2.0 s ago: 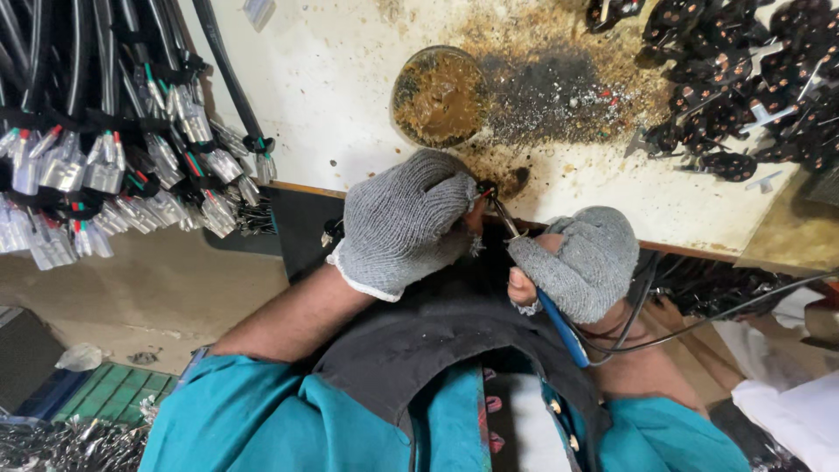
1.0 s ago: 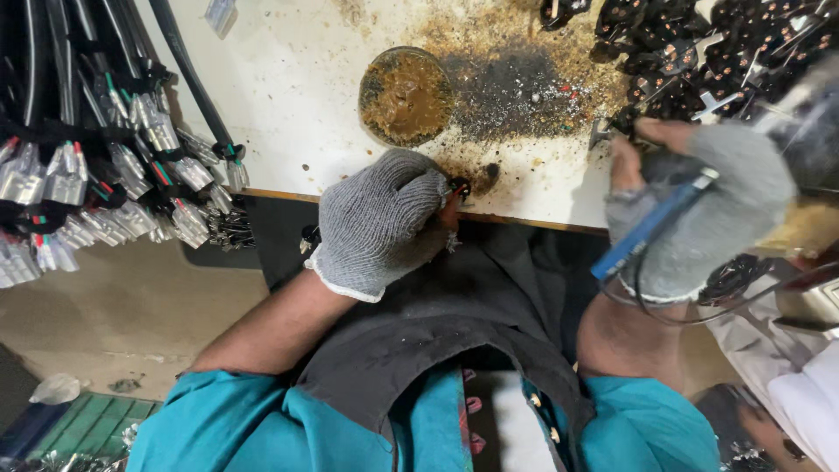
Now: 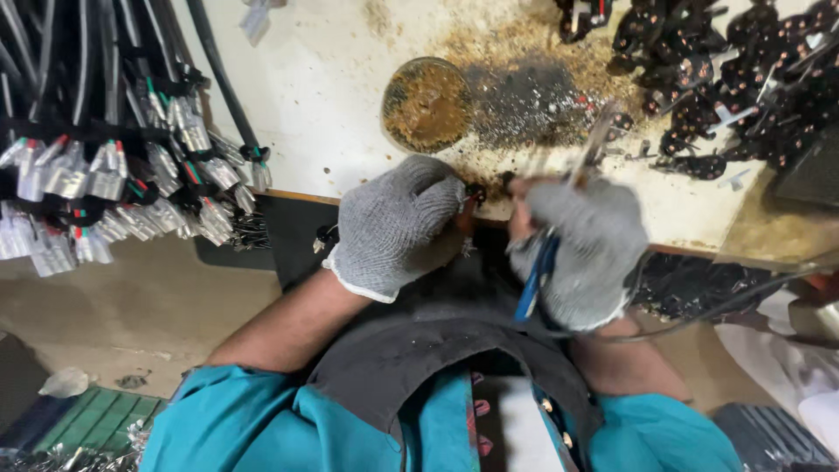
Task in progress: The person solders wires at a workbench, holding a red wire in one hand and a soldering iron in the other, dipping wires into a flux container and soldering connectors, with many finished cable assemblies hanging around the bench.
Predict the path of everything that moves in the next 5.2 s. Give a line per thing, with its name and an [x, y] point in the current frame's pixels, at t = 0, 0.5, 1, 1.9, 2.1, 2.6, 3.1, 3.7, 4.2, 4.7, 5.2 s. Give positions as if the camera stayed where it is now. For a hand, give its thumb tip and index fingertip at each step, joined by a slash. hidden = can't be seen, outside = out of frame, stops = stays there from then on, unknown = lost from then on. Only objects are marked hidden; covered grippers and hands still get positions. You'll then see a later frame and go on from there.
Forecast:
blue-handled soldering iron: [556, 229] [525, 206] [554, 214] [544, 209] [553, 214] [553, 216] [567, 229] [573, 257] [604, 256] [604, 245] [594, 240]
black cable with round connector attached: [463, 203] [463, 209] [421, 244] outside outside outside hidden hidden hidden hidden hidden
black cable with red and green wires: [220, 71] [220, 71] [220, 71] [220, 71] [220, 47] [251, 85] [244, 223] [459, 260] [491, 254] [472, 234] [478, 236]
round black connector with copper contacts: [510, 184] [516, 159] [514, 159] [505, 174] [503, 182] [501, 193] stops
left hand: [464, 209]/[458, 198] [465, 214]/[457, 200] [384, 257]/[387, 224] [308, 81]/[298, 79] [239, 55]/[184, 30] [261, 76]/[209, 32] [279, 223]/[269, 155] [407, 318]/[427, 250] [479, 263]/[468, 248] [467, 244]/[466, 232] [472, 252]/[467, 234]
right hand: [519, 189]/[526, 192] [490, 210]/[511, 190] [512, 178]/[522, 173] [512, 202]/[514, 202] [501, 189]/[520, 209] [485, 195]/[518, 210] [514, 205]/[545, 193] [498, 267]/[500, 258] [507, 247]/[520, 234] [504, 249]/[515, 238] [494, 239]/[506, 227]

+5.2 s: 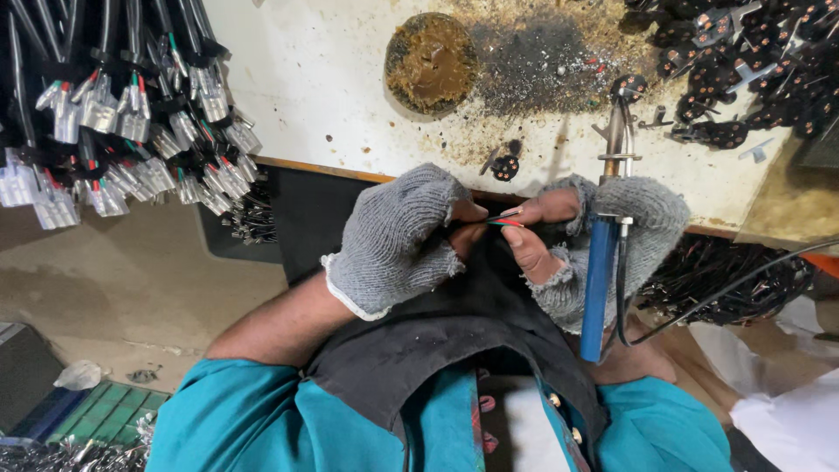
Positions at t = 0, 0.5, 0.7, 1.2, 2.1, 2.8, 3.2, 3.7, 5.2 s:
blue-handled soldering iron: [606, 229] [614, 232] [602, 224] [597, 225] [613, 196] [553, 207] [561, 258] [555, 276] [546, 286]
black cable with red and green wires: [485, 222] [484, 215] [472, 229] [471, 217] [369, 153] [360, 177] [461, 193] [464, 192] [470, 195]
round black connector with copper contacts: [505, 167] [505, 167] [505, 167] [505, 167] [505, 167] [488, 176] stops
left hand: [478, 232]/[473, 212] [481, 220]/[478, 220] [480, 249]/[478, 221] [475, 231]/[472, 215] [398, 150]/[377, 164] [400, 151]/[382, 160] [464, 209]/[455, 187] [467, 212]/[456, 182] [470, 208]/[457, 180]
right hand: [502, 229]/[515, 217] [540, 240]/[595, 210] [518, 234]/[600, 183] [502, 231]/[517, 209] [525, 164]/[543, 171] [482, 195]/[511, 201] [518, 267]/[545, 215] [514, 263]/[527, 244] [509, 251]/[524, 260]

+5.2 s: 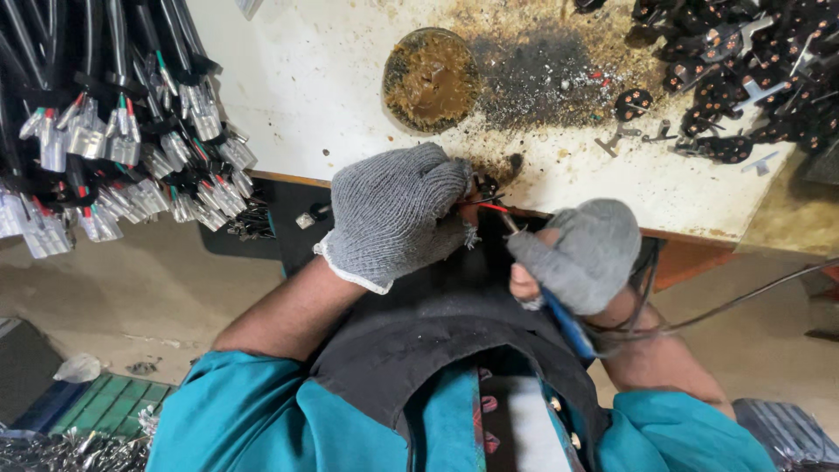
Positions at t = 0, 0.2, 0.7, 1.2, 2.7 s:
blue-handled soldering iron: [545, 288] [541, 284] [542, 284] [577, 233] [598, 216]
black cable with red and green wires: [469, 203] [470, 203] [472, 203] [474, 199] [484, 213]
left hand: [470, 214]/[457, 187] [467, 217]/[456, 188] [471, 215]/[461, 185] [471, 206]/[455, 187] [479, 225]/[481, 214]
right hand: [508, 253]/[523, 262] [509, 268]/[521, 266] [507, 255]/[525, 252] [534, 210]/[542, 197] [505, 241]/[543, 201]

